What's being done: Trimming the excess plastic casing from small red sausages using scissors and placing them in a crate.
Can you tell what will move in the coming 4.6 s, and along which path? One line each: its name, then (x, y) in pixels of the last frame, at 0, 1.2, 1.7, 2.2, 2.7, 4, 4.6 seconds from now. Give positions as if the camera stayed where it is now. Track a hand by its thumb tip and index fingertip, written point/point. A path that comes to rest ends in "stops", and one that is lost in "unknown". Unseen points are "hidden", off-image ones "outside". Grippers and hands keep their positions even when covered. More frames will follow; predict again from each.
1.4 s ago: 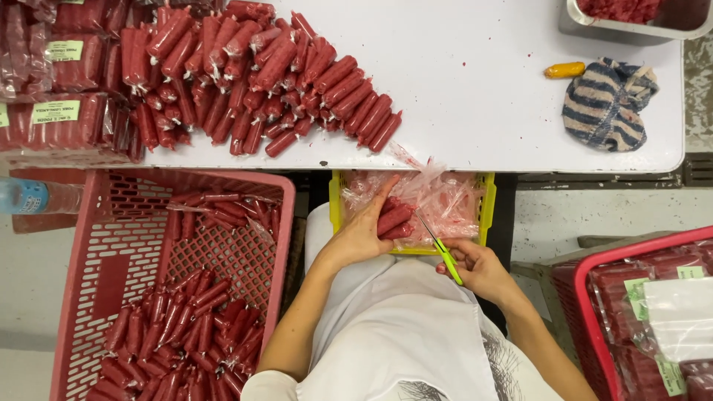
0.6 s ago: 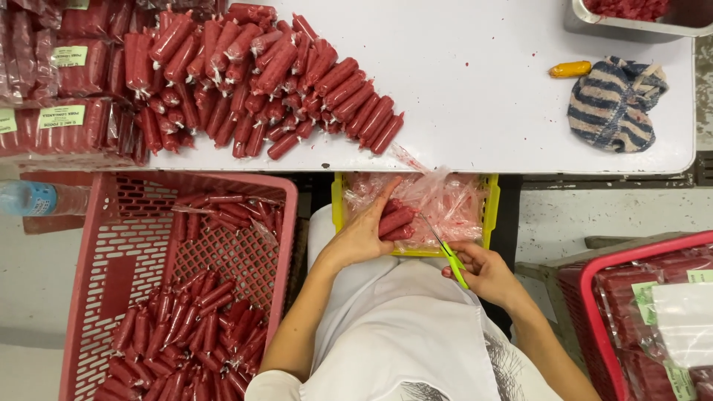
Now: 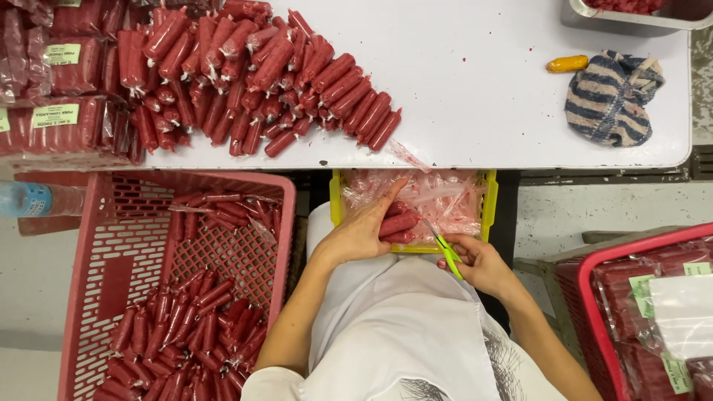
green-handled scissors: (444, 248) (453, 246) (410, 165) (390, 165) (425, 204) (410, 191) (421, 235)
bunch of red sausages: (398, 223) (380, 232) (199, 269) hidden hidden hidden hidden
bunch of red sausages: hidden hidden hidden hidden (221, 211) (208, 234) (366, 224)
left hand: (388, 247)/(408, 179) (378, 259)/(384, 193) (225, 275)/(186, 260) (225, 324)/(203, 304) (237, 210)/(210, 216) (201, 226)/(205, 219) (380, 247)/(384, 197)
right hand: (445, 263)/(440, 236) (454, 264)/(445, 230) (416, 184)/(409, 155) (402, 173)/(384, 159) (436, 211)/(418, 199) (406, 211)/(405, 187) (421, 257)/(416, 226)

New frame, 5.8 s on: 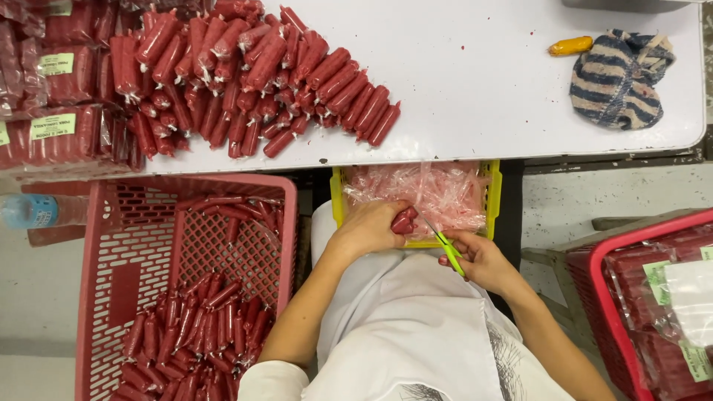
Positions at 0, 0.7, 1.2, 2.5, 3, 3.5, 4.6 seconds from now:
green-handled scissors: (446, 245) (420, 222) (421, 217) (417, 217) stops
bunch of red sausages: (403, 221) (239, 285) hidden hidden hidden hidden hidden
bunch of red sausages: hidden hidden hidden (229, 221) (227, 223) (228, 224) (205, 204)
left hand: (405, 242)/(409, 210) (256, 299)/(238, 275) (236, 279)/(229, 271) (244, 233)/(222, 223) (228, 243)/(219, 226) (226, 240)/(214, 224) (226, 211)/(181, 207)
right hand: (444, 262)/(439, 233) (425, 244)/(411, 225) (423, 240)/(417, 222) (416, 239)/(411, 219) (416, 238)/(410, 220) (415, 242)/(411, 226) (415, 238)/(411, 219)

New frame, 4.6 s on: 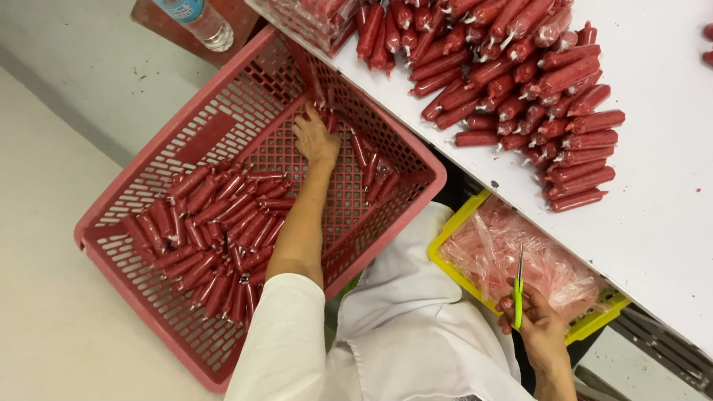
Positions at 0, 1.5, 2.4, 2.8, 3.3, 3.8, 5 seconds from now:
green-handled scissors: (518, 288) (550, 335) (524, 343) (526, 337) (524, 333) (522, 332) (522, 345)
bunch of red sausages: (325, 118) (539, 302) (523, 293) (529, 293) (531, 292) (519, 292) (504, 288)
left hand: (337, 139)/(305, 104) (544, 331)/(554, 264) (525, 300)/(541, 250) (530, 305)/(546, 248) (532, 295)/(549, 249) (520, 286)/(545, 258) (504, 302)/(520, 256)
right hand: (507, 306)/(511, 285) (530, 352)/(556, 328) (512, 356)/(520, 326) stops

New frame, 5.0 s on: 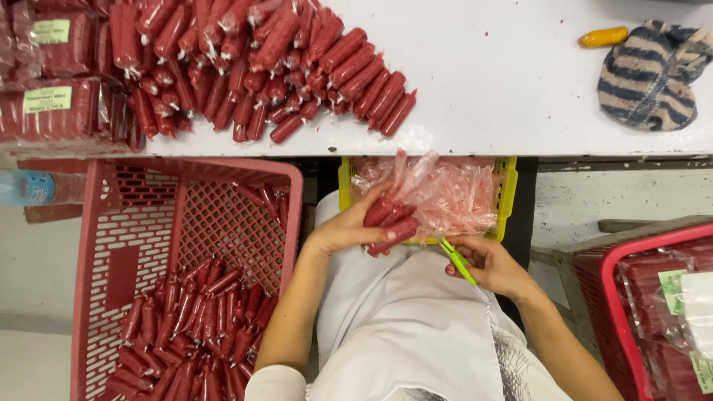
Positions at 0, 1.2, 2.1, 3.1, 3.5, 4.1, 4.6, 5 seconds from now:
green-handled scissors: (453, 255) (448, 239) (452, 217) (431, 231) (436, 231) (426, 236) stops
bunch of red sausages: (390, 223) (407, 226) (350, 207) (194, 243) stops
bunch of red sausages: hidden hidden (281, 200) (281, 200) (270, 209) (276, 209) (289, 195) (298, 196)
left hand: (392, 235)/(394, 185) (409, 255)/(414, 203) (326, 212)/(335, 188) (233, 214)/(225, 197) (240, 234)/(235, 225) (250, 226)/(246, 218) (291, 212)/(270, 197) (289, 214)/(275, 192)
right hand: (451, 267)/(440, 236) (451, 258)/(442, 229) (457, 236)/(455, 208) (444, 251)/(434, 220) (449, 250)/(438, 220) (439, 254)/(427, 226) stops

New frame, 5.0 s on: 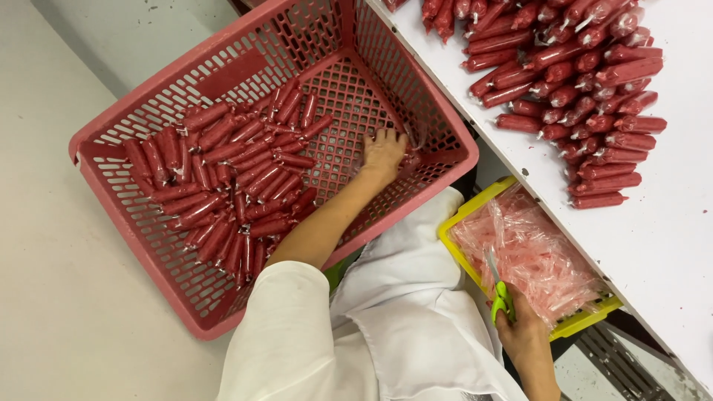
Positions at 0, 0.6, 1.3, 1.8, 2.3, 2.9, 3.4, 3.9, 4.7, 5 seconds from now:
green-handled scissors: (500, 291) (483, 282) (542, 315) (521, 309) (512, 306) (519, 310) (521, 335) (531, 330) (531, 328) (523, 325)
bunch of red sausages: (405, 158) (419, 162) (520, 259) (516, 255) (512, 254) (513, 269) (513, 264) (519, 271) stops
left hand: (391, 165)/(401, 139) (436, 183)/(434, 158) (533, 288)/(552, 249) (524, 280)/(547, 246) (516, 277)/(540, 246) (523, 297)/(541, 265) (521, 292)/(539, 261) (527, 299)/(547, 272) stops
right hand: (500, 313)/(507, 283) (473, 295)/(484, 269) (524, 331)/(551, 309) (511, 327)/(525, 305) (504, 327)/(515, 305) (507, 324)/(522, 300) (510, 344)/(525, 317) (521, 346)/(526, 325) (518, 342)/(529, 317) (510, 339)/(524, 314)

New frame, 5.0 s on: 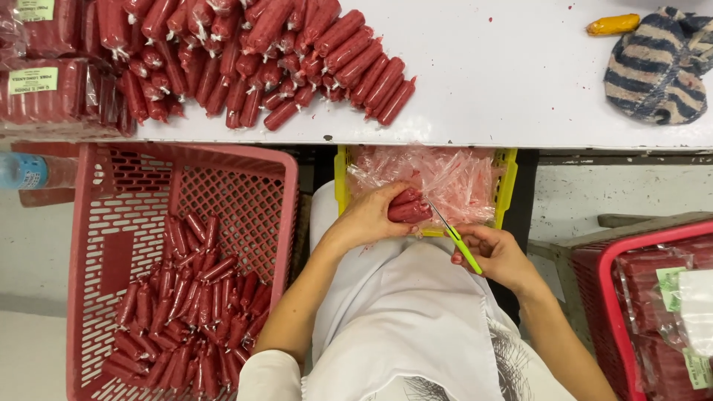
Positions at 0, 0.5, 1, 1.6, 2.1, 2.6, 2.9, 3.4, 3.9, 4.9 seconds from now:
green-handled scissors: (458, 241) (460, 237) (434, 226) (431, 205) (433, 227) (444, 222) (437, 231) (409, 223) (448, 192) hidden
bunch of red sausages: (408, 206) (399, 196) (378, 163) (384, 161) (381, 163) (374, 167) (335, 181) (166, 249) hidden hidden
left hand: (414, 233)/(415, 192) (413, 214)/(406, 181) (378, 144)/(383, 151) (387, 145)/(387, 152) (389, 151)/(383, 153) (380, 153)/(380, 156) (345, 176)/(328, 164) (183, 251)/(149, 249) (331, 209)/(324, 193) (414, 191)/(397, 158)
right hand: (457, 262)/(451, 231) (459, 252)/(455, 221) (432, 234)/(435, 225) (430, 226)/(434, 204) (433, 245)/(424, 227) (440, 242)/(435, 223) (432, 250)/(442, 236) (414, 243)/(414, 232) (448, 208)/(454, 189) (407, 184)/(413, 160)

